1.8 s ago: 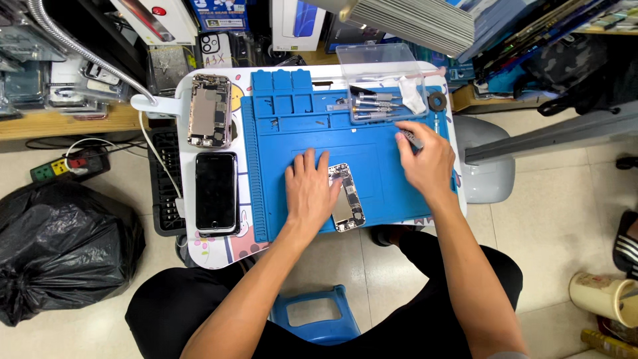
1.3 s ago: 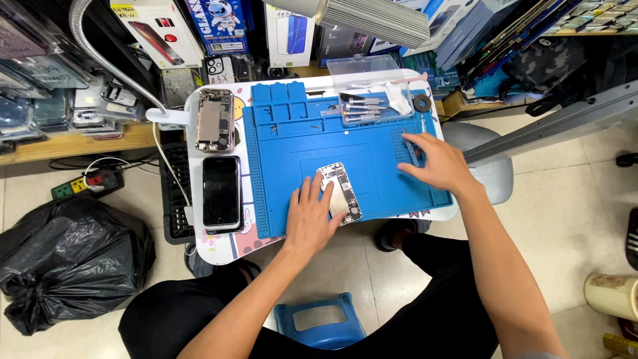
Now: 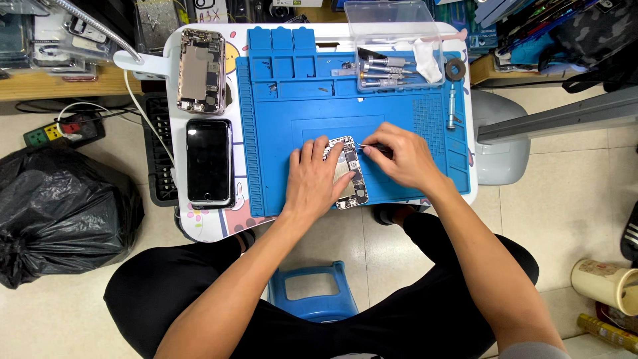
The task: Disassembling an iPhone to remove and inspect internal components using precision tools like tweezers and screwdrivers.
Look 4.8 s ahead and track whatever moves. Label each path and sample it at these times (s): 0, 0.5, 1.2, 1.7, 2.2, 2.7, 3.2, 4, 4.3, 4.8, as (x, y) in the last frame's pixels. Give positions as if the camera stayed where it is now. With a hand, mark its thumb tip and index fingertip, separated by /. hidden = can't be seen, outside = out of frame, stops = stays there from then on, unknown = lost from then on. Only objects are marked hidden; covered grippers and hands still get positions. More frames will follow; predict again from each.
dark metal tweezers: (378, 149) (373, 149) (368, 153) (376, 138) (374, 134) (369, 137) (371, 139) (370, 137) stops
left hand: (353, 175)/(339, 147) (353, 176)/(335, 146) (353, 178)/(335, 146) (354, 177)/(336, 146) (352, 181)/(336, 145) (352, 180)/(336, 146) (352, 180)/(336, 146) (343, 145)/(340, 135) (342, 145)/(340, 136) (338, 148)/(336, 137)
right hand: (366, 148)/(364, 147) (362, 149)/(361, 148) (361, 151)/(361, 151) (369, 137)/(363, 137) (365, 134)/(358, 137) (355, 139)/(351, 136) (357, 139)/(353, 136) (345, 140)/(337, 136) (355, 134)/(346, 131) (357, 136)/(351, 138)

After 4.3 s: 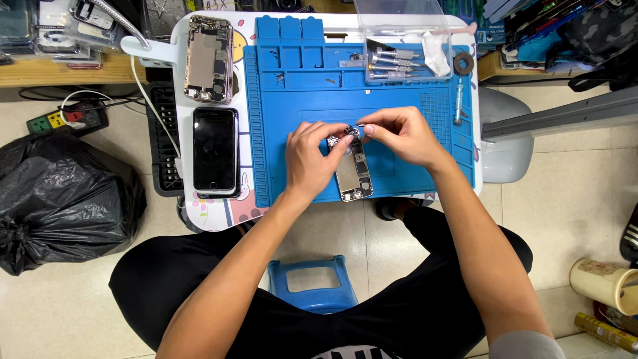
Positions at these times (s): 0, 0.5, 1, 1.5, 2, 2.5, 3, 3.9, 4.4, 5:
dark metal tweezers: (381, 127) (381, 126) (379, 131) (396, 108) (399, 108) (397, 108) (397, 108) (391, 113) stops
small black phone component: (352, 131) (350, 132) (350, 134) (368, 102) stops
left hand: (350, 138)/(348, 128) (346, 141)/(345, 130) (343, 143)/(342, 135) (341, 154)/(338, 133) (340, 161)/(340, 146) stops
right hand: (363, 127)/(354, 124) (365, 129)/(359, 131) (363, 134)/(356, 135) (383, 106)/(379, 108) (386, 105)/(383, 106) (384, 106)/(385, 107) (384, 107)/(387, 109) (388, 112)/(387, 107) stops

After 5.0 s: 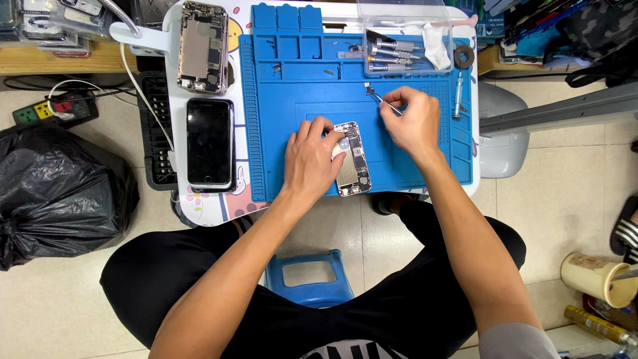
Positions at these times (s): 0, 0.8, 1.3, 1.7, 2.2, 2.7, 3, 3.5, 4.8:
dark metal tweezers: (392, 106) (391, 106) (402, 106) (408, 109) (412, 120) (412, 120) (412, 120) (412, 120) hidden
blue and silver precision screwdriver: (459, 96) (459, 96) (459, 96) (459, 96) (459, 96) (459, 91) (459, 91) (420, 95) (373, 118)
left hand: (341, 156)/(340, 140) (342, 156)/(341, 141) (338, 152)/(336, 138) (331, 142)/(332, 124) (337, 139)/(336, 127) (344, 145)/(346, 132) (343, 147)/(346, 136) (356, 159)/(350, 131) (359, 168)/(352, 137)
right hand: (388, 106)/(387, 99) (386, 105)/(386, 100) (401, 108)/(399, 101) (410, 115)/(411, 106) (462, 83)/(468, 81) (458, 99)/(467, 96) (461, 100)/(466, 100) (408, 99)/(410, 89) (362, 112)/(365, 109)

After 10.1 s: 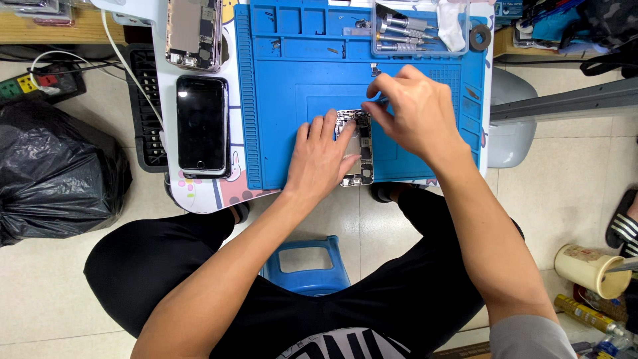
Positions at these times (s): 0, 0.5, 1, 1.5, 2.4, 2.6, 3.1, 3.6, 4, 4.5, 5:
blue and silver precision screwdriver: (382, 102) (377, 102) (370, 104) (375, 103) (411, 92) (476, 62) (502, 69) (474, 73) (471, 79) stops
silver precision screwdriver: (410, 23) (410, 23) (410, 23) (410, 23) (410, 23) (410, 23) (410, 23) (410, 23) (406, 20) (420, 8) (449, 52)
left hand: (358, 155)/(351, 121) (359, 156)/(351, 122) (358, 158)/(352, 125) (358, 158)/(351, 125) (358, 154)/(353, 119) (360, 145)/(355, 112) stops
right hand: (367, 103)/(379, 96) (369, 106)/(372, 99) (366, 105)/(366, 102) (371, 105)/(369, 98) (392, 89)/(403, 88) (452, 53)/(454, 50) (499, 63)/(499, 62) (472, 71)/(480, 68) (411, 41)/(408, 23) (415, 19)/(414, 18) (428, 68)/(490, 16)

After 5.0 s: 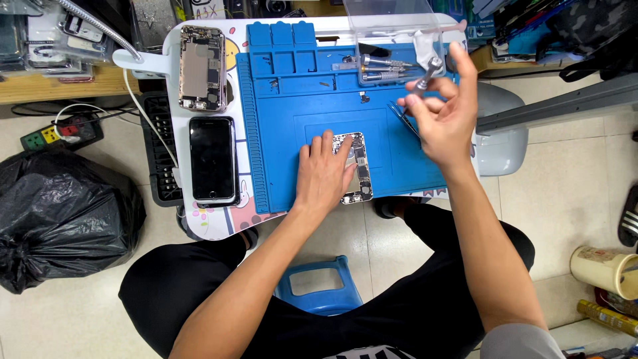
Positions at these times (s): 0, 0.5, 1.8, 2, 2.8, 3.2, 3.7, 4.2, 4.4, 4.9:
silver precision screwdriver: (425, 80) (409, 105) (365, 120) (365, 120) (365, 125) (359, 123) (361, 127) stops
right hand: (410, 94)/(455, 49) (392, 117)/(426, 89) (358, 128)/(376, 113) (357, 128)/(374, 114) (358, 117)/(364, 119) (364, 133)/(357, 115) (363, 137)/(355, 117) (351, 125)/(364, 110) (363, 133)/(356, 115) (357, 128)/(358, 114)

